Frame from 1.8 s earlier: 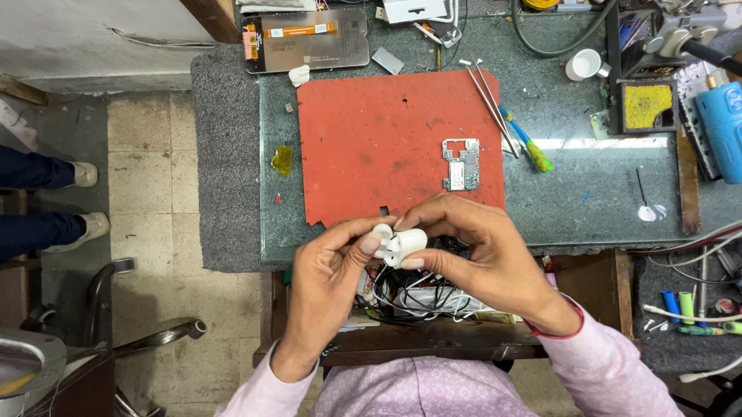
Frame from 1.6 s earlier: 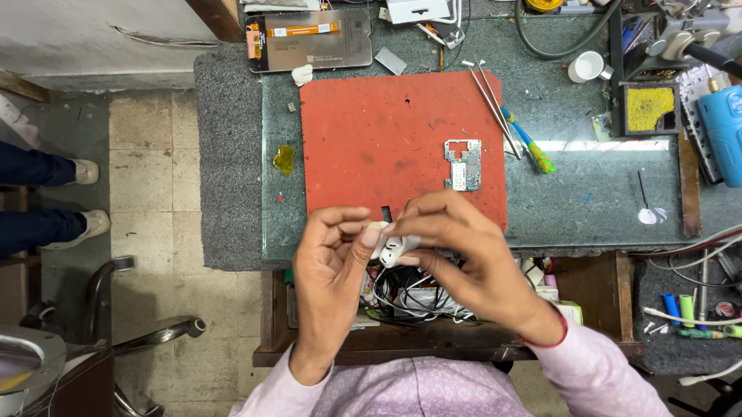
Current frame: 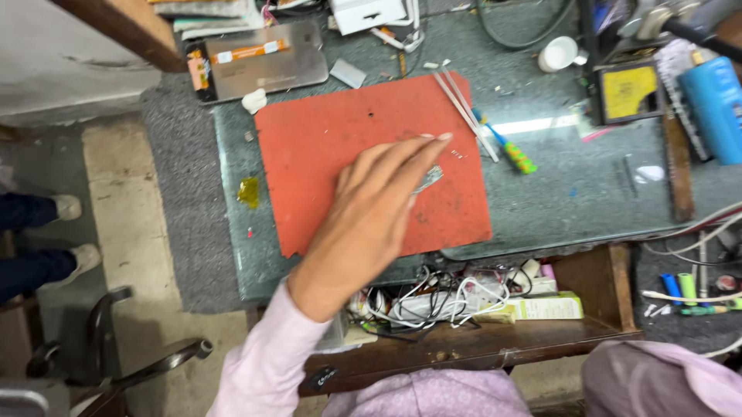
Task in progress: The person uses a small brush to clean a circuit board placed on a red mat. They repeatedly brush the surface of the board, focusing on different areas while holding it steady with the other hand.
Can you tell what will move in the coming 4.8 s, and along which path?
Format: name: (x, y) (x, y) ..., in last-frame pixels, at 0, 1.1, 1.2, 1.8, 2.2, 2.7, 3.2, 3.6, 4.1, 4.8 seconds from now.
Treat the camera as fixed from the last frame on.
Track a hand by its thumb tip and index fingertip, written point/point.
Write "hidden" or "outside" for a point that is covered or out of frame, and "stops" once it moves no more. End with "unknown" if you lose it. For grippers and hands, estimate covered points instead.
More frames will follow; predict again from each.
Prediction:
small phone circuit board: (429, 178) (403, 180) (402, 180) (401, 174) (402, 182) stops
blue and green small brush: (508, 145) (508, 145) (508, 145) (508, 145) (508, 145) (478, 120) (537, 125) (444, 181) (444, 189) (440, 183)
left hand: (416, 202)/(434, 137) (400, 205)/(392, 149) (401, 206)/(393, 150) (402, 198)/(393, 151) (399, 206)/(387, 157) (393, 195)/(392, 164) (403, 217)/(392, 165) (400, 222)/(386, 164) (383, 209)/(388, 169) (367, 197)/(383, 166)
right hand: (718, 241)/(711, 224) (428, 179)/(421, 153) (428, 181)/(422, 153) (425, 182)/(414, 149) (427, 188)/(421, 154) (471, 158)/(465, 138) (540, 150)/(533, 119) (458, 197)/(442, 182) (448, 210)/(422, 199) (453, 200)/(422, 190)

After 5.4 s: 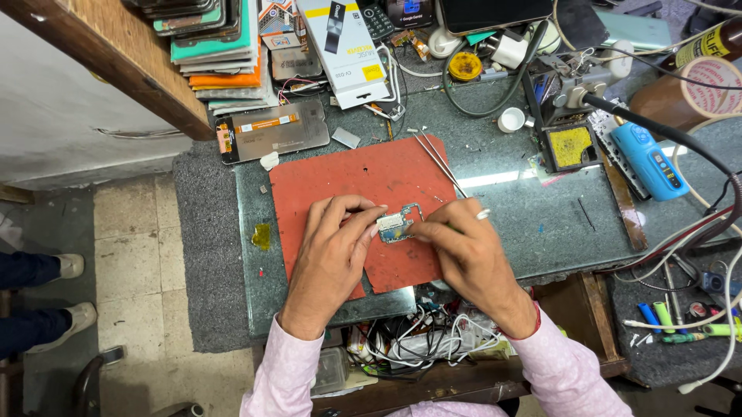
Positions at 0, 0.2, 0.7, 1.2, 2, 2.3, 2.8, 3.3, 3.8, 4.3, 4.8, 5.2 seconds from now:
blue and green small brush: (423, 228) (424, 226) (420, 234) (428, 225) (430, 225) (422, 232) (424, 230) (426, 229) (428, 226) (420, 234) (438, 221) (439, 222)
right hand: (435, 235)/(414, 225) (438, 234)/(414, 223) (437, 240)/(410, 229) (441, 239)/(415, 227) (442, 234)/(416, 224) (441, 235)/(417, 225) (437, 236)/(414, 226) (440, 232)/(419, 223) (440, 237)/(416, 227) (442, 236)/(417, 226) (458, 233)/(429, 220) (457, 230)/(433, 220)

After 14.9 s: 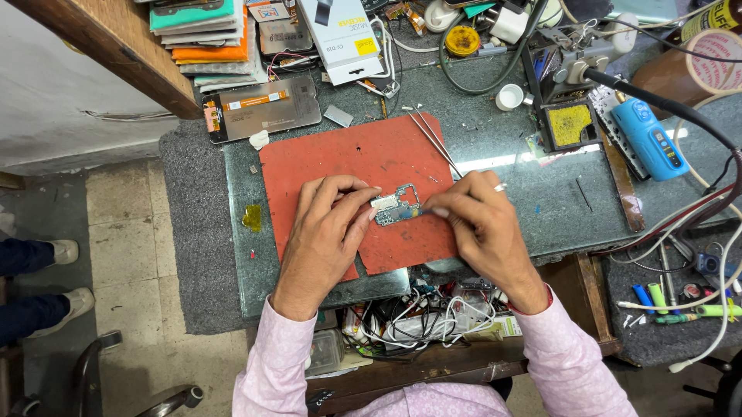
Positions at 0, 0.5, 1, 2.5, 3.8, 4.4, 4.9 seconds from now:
left hand: (374, 215)/(376, 191) (374, 215)/(376, 191) (374, 215)/(376, 191) (374, 215)/(376, 191) (374, 215)/(375, 193) (389, 234)/(367, 210) (376, 227)/(376, 184)
right hand: (449, 209)/(430, 203) (456, 212)/(432, 201) (449, 208)/(431, 200) (450, 214)/(427, 204) (442, 208)/(428, 196) (439, 210)/(433, 194) (419, 206)/(410, 189)

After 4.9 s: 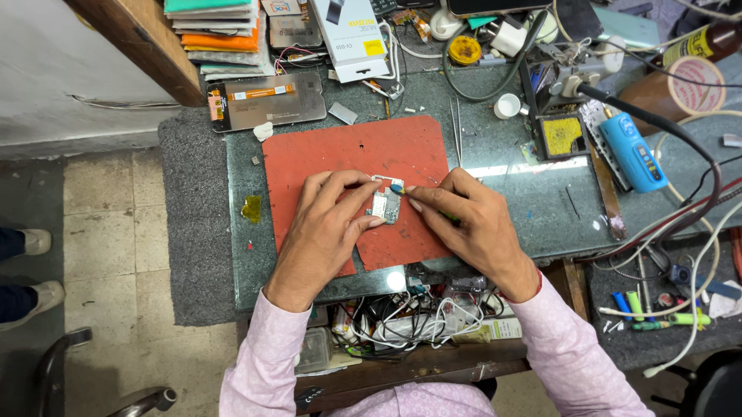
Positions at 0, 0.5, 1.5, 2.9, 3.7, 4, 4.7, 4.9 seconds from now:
blue and green small brush: (429, 206) (427, 206) (428, 213) (427, 220) (430, 220) (432, 211) (432, 191) (433, 187)
left hand: (378, 225)/(381, 183) (386, 230)/(385, 184) (389, 229)/(383, 185) (394, 236)/(382, 185) (391, 232)/(382, 186) (395, 233)/(382, 180) (378, 225)/(386, 171) (380, 228)/(382, 165)
right hand: (421, 207)/(414, 189) (415, 208)/(408, 190) (414, 214)/(406, 198) (415, 224)/(407, 206) (414, 227)/(404, 210) (416, 220)/(410, 203) (426, 200)/(425, 180) (431, 199)/(429, 175)

